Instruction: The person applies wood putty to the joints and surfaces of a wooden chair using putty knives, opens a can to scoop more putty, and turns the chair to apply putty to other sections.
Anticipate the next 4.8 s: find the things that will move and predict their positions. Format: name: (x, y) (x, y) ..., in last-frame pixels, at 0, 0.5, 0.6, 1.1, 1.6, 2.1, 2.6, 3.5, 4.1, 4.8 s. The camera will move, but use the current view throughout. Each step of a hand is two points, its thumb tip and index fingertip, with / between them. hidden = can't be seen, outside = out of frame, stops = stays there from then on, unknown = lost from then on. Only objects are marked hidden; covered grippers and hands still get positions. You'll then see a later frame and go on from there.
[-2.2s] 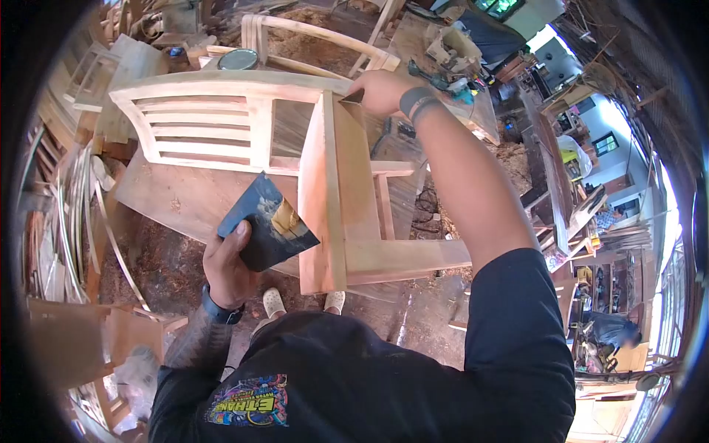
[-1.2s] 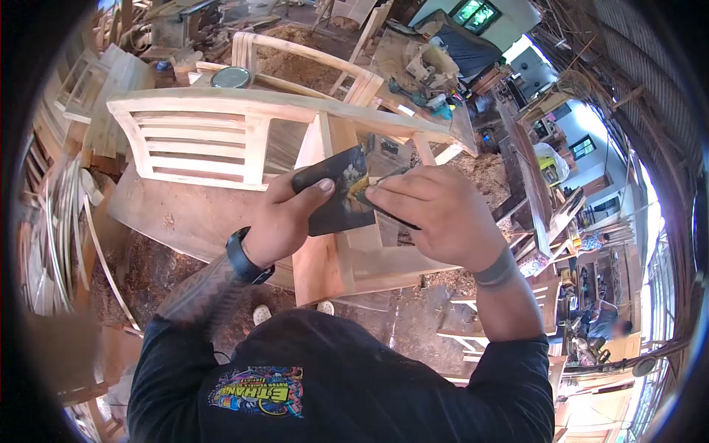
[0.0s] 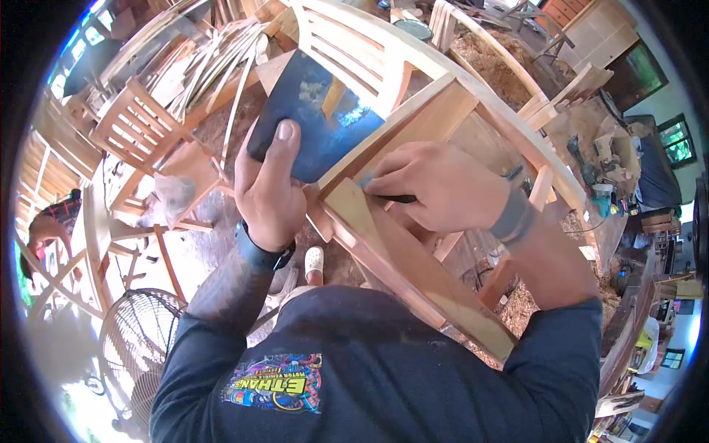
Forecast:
wide dark putty knife with a blob of putty: (314, 117) (314, 118) (310, 117) (308, 116) (312, 115) (310, 114) (303, 114) (308, 115) (318, 114) (431, 207)
smaller black-handled putty knife: (388, 192) (376, 172) (375, 181) (372, 176) (391, 165) (379, 155) (368, 172) (395, 152) (485, 163) (552, 320)
left hand: (297, 147)/(282, 122) (291, 130)/(307, 115) (290, 129)/(304, 113) (289, 126)/(299, 115) (285, 121)/(300, 108) (288, 123)/(297, 110) (321, 137)/(298, 107) (306, 137)/(295, 112) (309, 133)/(302, 111) (408, 220)/(411, 182)
right hand: (399, 208)/(376, 191) (393, 175)/(374, 169) (394, 187)/(376, 178) (390, 188)/(365, 171) (419, 166)/(384, 161) (409, 150)/(374, 152) (393, 170)/(363, 167) (421, 148)/(396, 147) (474, 168)/(451, 150) (565, 327)/(563, 317)

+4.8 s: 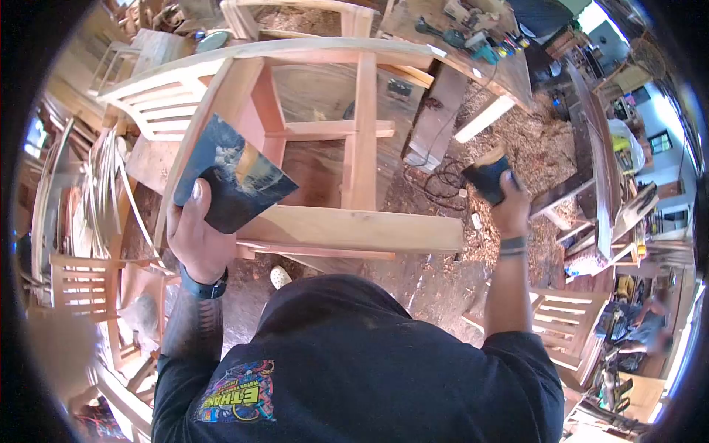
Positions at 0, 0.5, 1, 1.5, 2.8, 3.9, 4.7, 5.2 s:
wide dark putty knife with a blob of putty: (233, 175) (240, 178) (246, 191) (224, 183) (196, 190) (268, 208) stops
smaller black-handled putty knife: (487, 177) (437, 286) (445, 280) (457, 240) (444, 95) (243, 39) (234, 45) (224, 31)
left hand: (228, 198)/(196, 173) (218, 187)/(214, 169) (212, 200)/(227, 172) (207, 201)/(196, 188) (187, 218)/(171, 204) (266, 220)/(245, 226) (267, 225)/(243, 238) (266, 219)/(241, 225)
right hand: (506, 173)/(498, 166) (440, 281)/(438, 280) (446, 274)/(445, 271) (457, 235)/(454, 233) (445, 87)/(438, 89) (248, 40)/(232, 40) (245, 35)/(233, 49) (231, 19)/(216, 36)

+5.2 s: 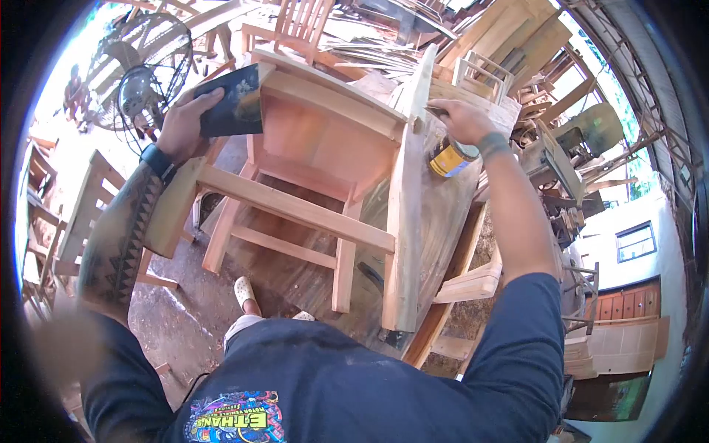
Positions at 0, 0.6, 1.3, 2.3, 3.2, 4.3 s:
wide dark putty knife with a blob of putty: (229, 102) (229, 102) (231, 101) (236, 117) (247, 105) (233, 101)
smaller black-handled putty knife: (438, 112) (424, 118) (422, 137) (424, 221) (442, 266) (413, 116)
left hand: (218, 89)/(228, 85) (213, 96)/(221, 86) (218, 92)/(225, 88) (230, 101)/(251, 88) (236, 95)/(251, 93) (227, 86)/(232, 89)
right hand: (450, 116)/(433, 107) (431, 126)/(416, 118) (431, 145)/(415, 135) (428, 231)/(413, 214) (442, 270)/(433, 251) (421, 121)/(410, 114)

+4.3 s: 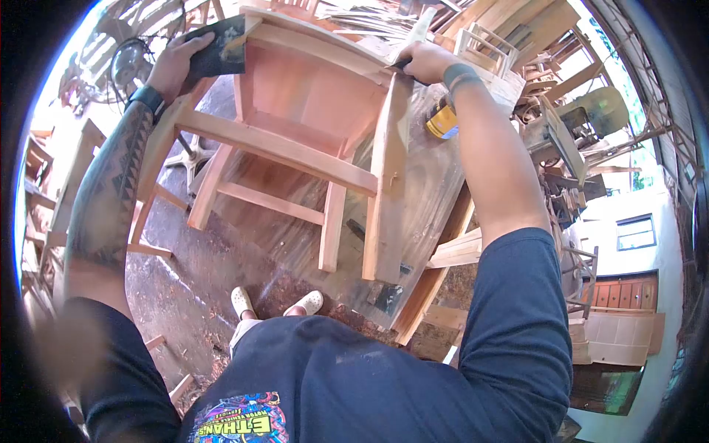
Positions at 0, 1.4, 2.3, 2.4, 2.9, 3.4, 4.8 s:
wide dark putty knife with a blob of putty: (216, 49) (225, 59) (222, 43) (220, 45) (219, 42) (218, 70) (150, 272)
smaller black-handled putty knife: (402, 63) (391, 246) (443, 291) (446, 263) (401, 244) (376, 321) (188, 284)
left hand: (210, 35)/(216, 39) (219, 40)/(237, 29) (208, 43)/(215, 32) (209, 39)/(216, 36) (203, 53)/(214, 31) (204, 61)/(219, 58) (141, 266)/(156, 255)
right hand: (410, 67)/(399, 62) (398, 259)/(388, 240) (446, 299)/(441, 285) (449, 269)/(443, 254) (409, 253)/(394, 243) (379, 330)/(368, 317) (192, 298)/(189, 267)

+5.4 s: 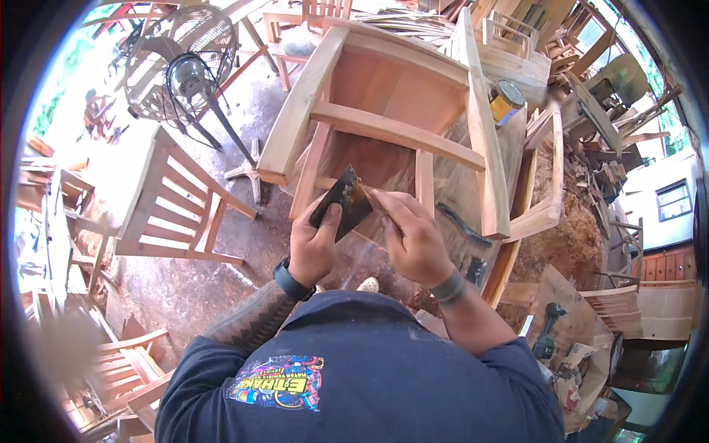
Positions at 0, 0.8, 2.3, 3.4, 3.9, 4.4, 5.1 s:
wide dark putty knife with a blob of putty: (343, 205) (330, 192) (255, 101) (263, 96) (270, 93) (262, 95) (260, 97)
smaller black-handled putty knife: (379, 204) (360, 236) (323, 97) (333, 95) (341, 100) (352, 95) (327, 121)
left hand: (336, 206)/(345, 196) (317, 193)/(324, 178) (251, 121)/(241, 104) (249, 100)/(251, 92) (261, 101)/(260, 90) (250, 98)/(255, 90) (249, 99)/(254, 90)
right hand: (388, 223)/(379, 194) (379, 247)/(362, 224) (347, 97)/(322, 100) (358, 102)/(323, 106) (341, 101)/(312, 108) (364, 95)/(344, 91) (345, 135)/(341, 124)

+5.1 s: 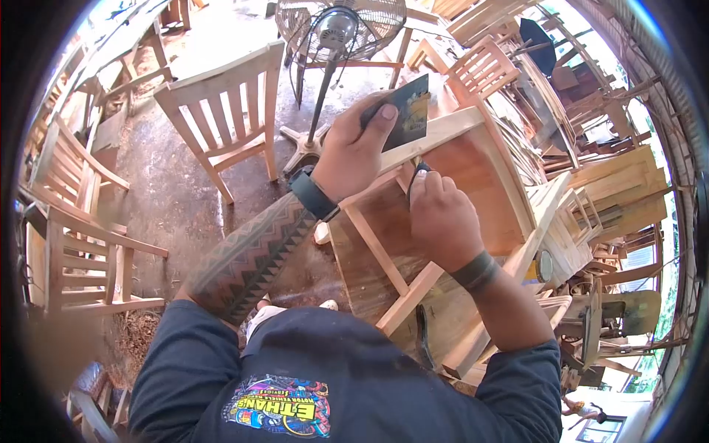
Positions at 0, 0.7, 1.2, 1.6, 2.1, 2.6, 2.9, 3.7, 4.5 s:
smaller black-handled putty knife: (418, 181) (434, 160) (435, 169) (450, 215) (472, 261) (488, 293) (505, 243) (432, 155) (466, 242)
left hand: (392, 108)/(398, 104) (392, 106)/(387, 98) (390, 107)/(385, 96) (389, 114)/(381, 100) (385, 121)/(375, 98) (382, 107)/(373, 97) (390, 104)/(389, 99) (388, 105)/(391, 98) (386, 115)/(374, 97)
right hand: (421, 204)/(425, 193) (450, 167)/(432, 156) (442, 173)/(420, 161) (461, 214)/(446, 201) (480, 264)/(468, 245) (497, 304)/(484, 282) (502, 246)/(491, 234) (451, 155)/(431, 151) (485, 243)/(466, 240)

